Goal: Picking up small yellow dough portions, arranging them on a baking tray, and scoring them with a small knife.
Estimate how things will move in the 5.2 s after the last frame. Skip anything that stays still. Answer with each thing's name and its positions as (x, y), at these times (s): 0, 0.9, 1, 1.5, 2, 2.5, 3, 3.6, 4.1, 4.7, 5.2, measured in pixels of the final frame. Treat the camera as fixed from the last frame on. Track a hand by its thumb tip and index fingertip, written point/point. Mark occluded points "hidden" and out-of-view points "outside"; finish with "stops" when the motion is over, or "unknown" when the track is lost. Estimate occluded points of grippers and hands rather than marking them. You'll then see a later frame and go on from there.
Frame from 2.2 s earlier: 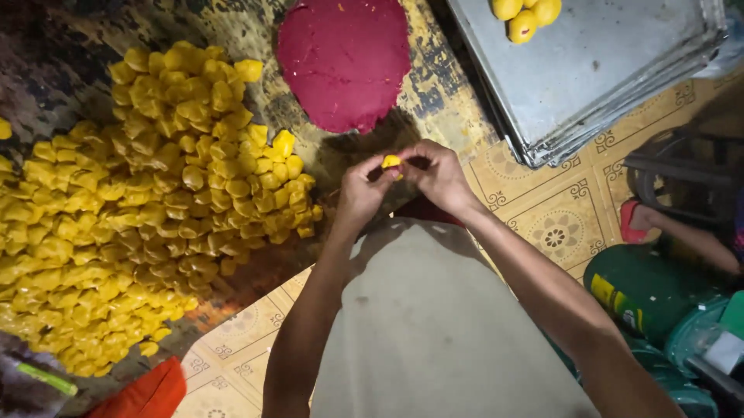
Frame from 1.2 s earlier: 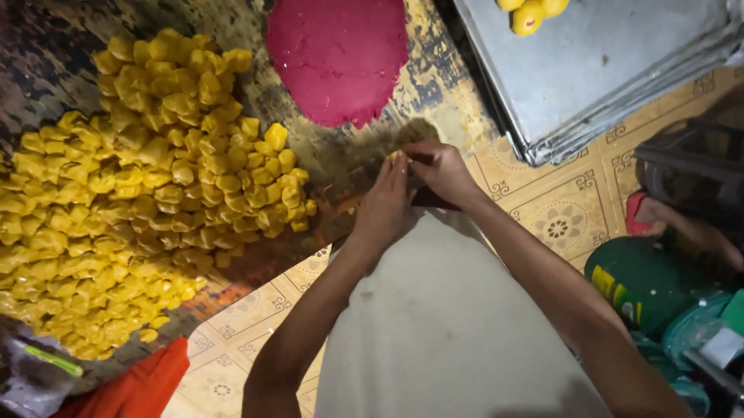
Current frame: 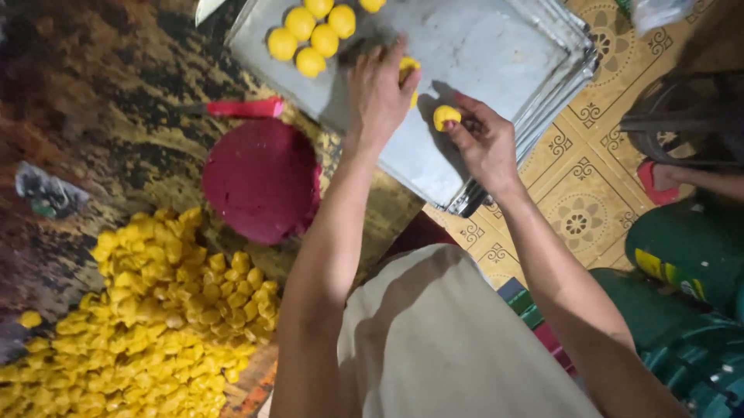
yellow dough ball: (446, 117) (396, 66) (394, 71) (393, 78) stops
yellow dough ball: (192, 217) (192, 217) (192, 217) (192, 217) (201, 219) (298, 286) (289, 267) (314, 258) (330, 258) (333, 256) (405, 83)
left hand: (418, 72)/(405, 37) (426, 114)/(367, 79) (418, 108)/(377, 89) (316, 187)/(289, 166) (188, 239)/(183, 238) (286, 304)/(283, 289) (280, 277)/(282, 268) (309, 272)/(303, 255) (322, 269)/(322, 261) (305, 281)/(293, 271) (349, 255)/(319, 241)
right hand: (445, 126)/(454, 96) (407, 80)/(393, 45) (402, 84)/(389, 50) (392, 132)/(398, 101) (293, 271)/(298, 267) (278, 252)/(280, 250) (276, 310)/(262, 297) (294, 281)/(284, 273) (324, 271)/(323, 269) (330, 259)/(330, 253) (407, 87)/(413, 98)

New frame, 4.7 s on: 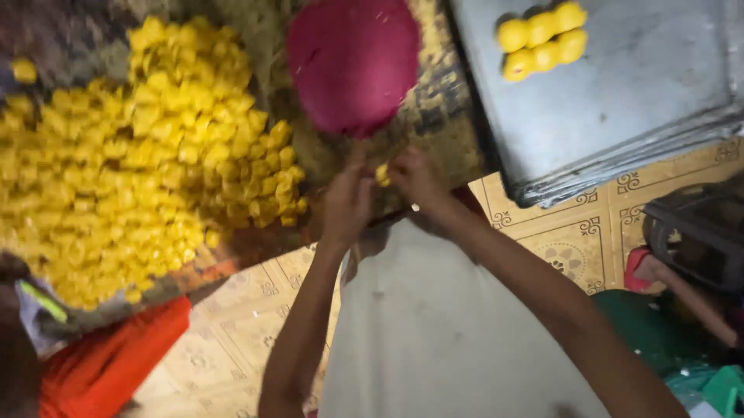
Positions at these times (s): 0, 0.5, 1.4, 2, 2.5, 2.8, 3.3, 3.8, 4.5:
yellow dough ball: (382, 174) (579, 38) (595, 23) (605, 12) stops
yellow dough ball: (279, 132) (279, 132) (329, 195) (342, 164) (370, 178) (371, 185) (393, 186) (389, 183) (621, 39)
left hand: (370, 179)/(365, 164) (412, 180)/(390, 151) (312, 214)/(297, 195) (334, 186)/(331, 172) (361, 190)/(359, 178) (356, 191)/(355, 179) (379, 192)/(381, 182) (365, 195)/(367, 176) (316, 207)/(301, 188)
right hand: (387, 174)/(388, 169) (620, 28)/(619, 45) (332, 172)/(332, 162) (343, 192)/(331, 176) (358, 195)/(355, 182) (352, 211)/(348, 195) (390, 190)/(388, 185) (388, 190)/(388, 185) (631, 72)/(656, 43)

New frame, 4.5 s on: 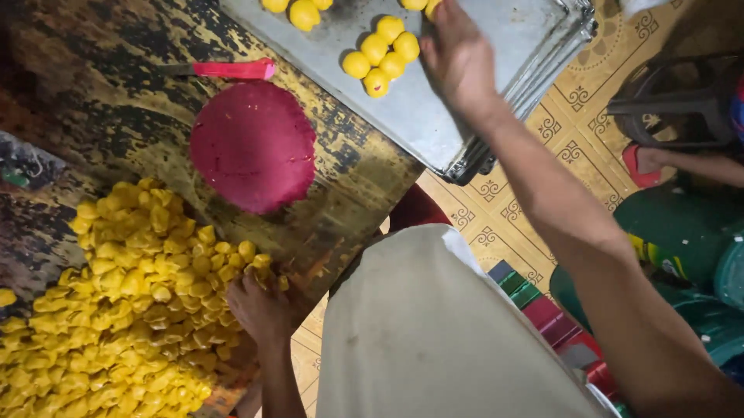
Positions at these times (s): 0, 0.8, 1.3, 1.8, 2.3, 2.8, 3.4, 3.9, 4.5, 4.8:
yellow dough ball: (263, 276) (304, 255) (295, 218) (313, 220) (329, 221) (329, 214) (407, 42) (422, 14) outside outside
yellow dough ball: hidden hidden hidden hidden hidden hidden hidden hidden (243, 283) (294, 251)
left hand: (272, 279)/(250, 270) (294, 271)/(286, 259) (282, 230)/(282, 222) (312, 242)/(293, 223) (315, 233)/(314, 221) (337, 256)/(314, 226) (315, 237)/(313, 223) (196, 301)/(170, 307) (257, 289)/(237, 280) (295, 252)/(291, 246)
right hand: (432, 38)/(429, 9) (267, 221)/(269, 218) (306, 247)/(277, 237) (294, 236)/(290, 224) (317, 235)/(311, 233) (329, 224)/(323, 219) (409, 42)/(408, 63) (435, 48)/(432, 35) (283, 207)/(274, 198) (294, 225)/(298, 221)

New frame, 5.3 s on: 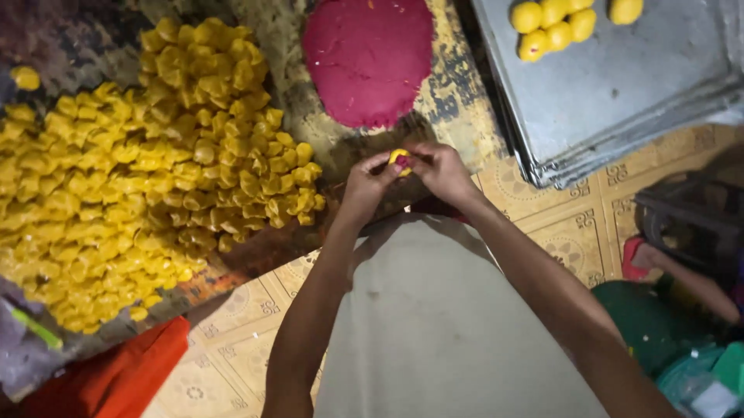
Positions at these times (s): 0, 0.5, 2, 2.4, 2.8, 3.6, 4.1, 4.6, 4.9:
yellow dough ball: (400, 160) (404, 157) (670, 14) (669, 39) outside outside stops
yellow dough ball: hidden hidden hidden hidden hidden (268, 81) (378, 195) (387, 144) (401, 159)
left hand: (409, 166)/(399, 154) (406, 163)/(403, 149) (451, 165)/(454, 151) outside outside (272, 89)/(263, 86) (383, 200)/(377, 188) (386, 149)/(383, 144) (407, 166)/(402, 152)
right hand: (407, 161)/(405, 158) (408, 169)/(404, 160) (709, 4)/outside (730, 21)/(743, 5) outside (432, 146)/(433, 144) (393, 112)/(396, 109) (405, 154)/(400, 144) (406, 166)/(406, 152)

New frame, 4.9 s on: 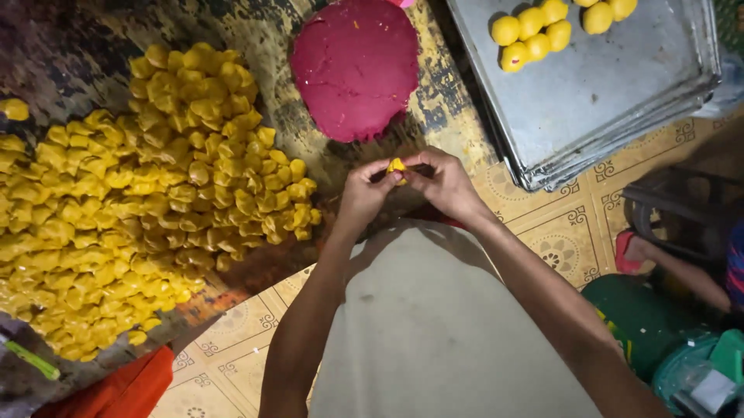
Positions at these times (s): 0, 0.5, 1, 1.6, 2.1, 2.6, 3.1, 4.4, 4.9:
yellow dough ball: (396, 170) (414, 159) (433, 152) (518, 101) outside outside outside hidden hidden
yellow dough ball: hidden hidden hidden hidden hidden (276, 116) (381, 188) (406, 167) (422, 162)
left hand: (402, 175)/(397, 162) (414, 165)/(413, 149) (445, 199)/(435, 149) (415, 159)/(419, 140) (313, 121)/(312, 113) (282, 120)/(267, 109) (384, 182)/(377, 179) (410, 167)/(411, 155) (438, 208)/(427, 154)
right hand: (402, 176)/(401, 162) (423, 161)/(417, 151) (434, 164)/(429, 156) (507, 111)/(510, 96) outside (427, 144)/(430, 148) (392, 129)/(395, 129) (418, 168)/(411, 156) (425, 170)/(419, 161)

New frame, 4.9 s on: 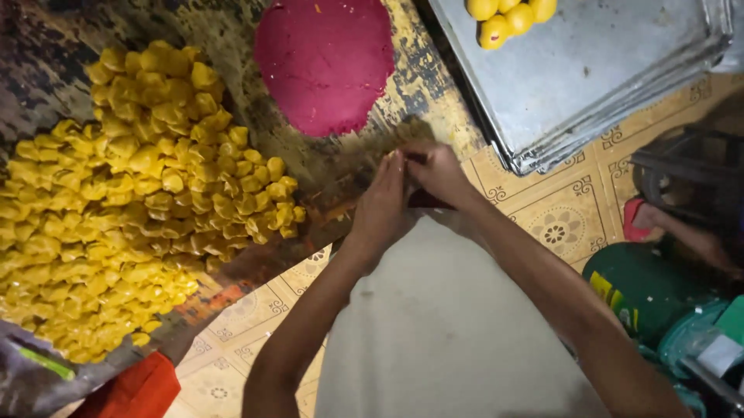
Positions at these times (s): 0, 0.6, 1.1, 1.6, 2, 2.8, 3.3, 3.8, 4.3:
yellow dough ball: (401, 154) (526, 60) outside outside outside outside outside hidden hidden
yellow dough ball: (203, 77) (203, 77) (206, 71) (209, 65) (358, 182) (380, 155) (378, 159) (397, 163) (393, 170)
left hand: (417, 206)/(400, 149) (385, 162)/(388, 144) (358, 135)/(362, 125) (206, 73)/(200, 67) (357, 188)/(349, 173) (378, 168)/(372, 152) (387, 166)/(382, 148) (397, 165)/(400, 156) (371, 159)/(373, 144)
right hand: (402, 165)/(396, 155) (538, 61)/(532, 57) outside (416, 147)/(412, 148) (364, 105)/(362, 95) (380, 163)/(372, 154) (392, 166)/(385, 160) (404, 165)/(404, 163) (396, 174)/(398, 160)

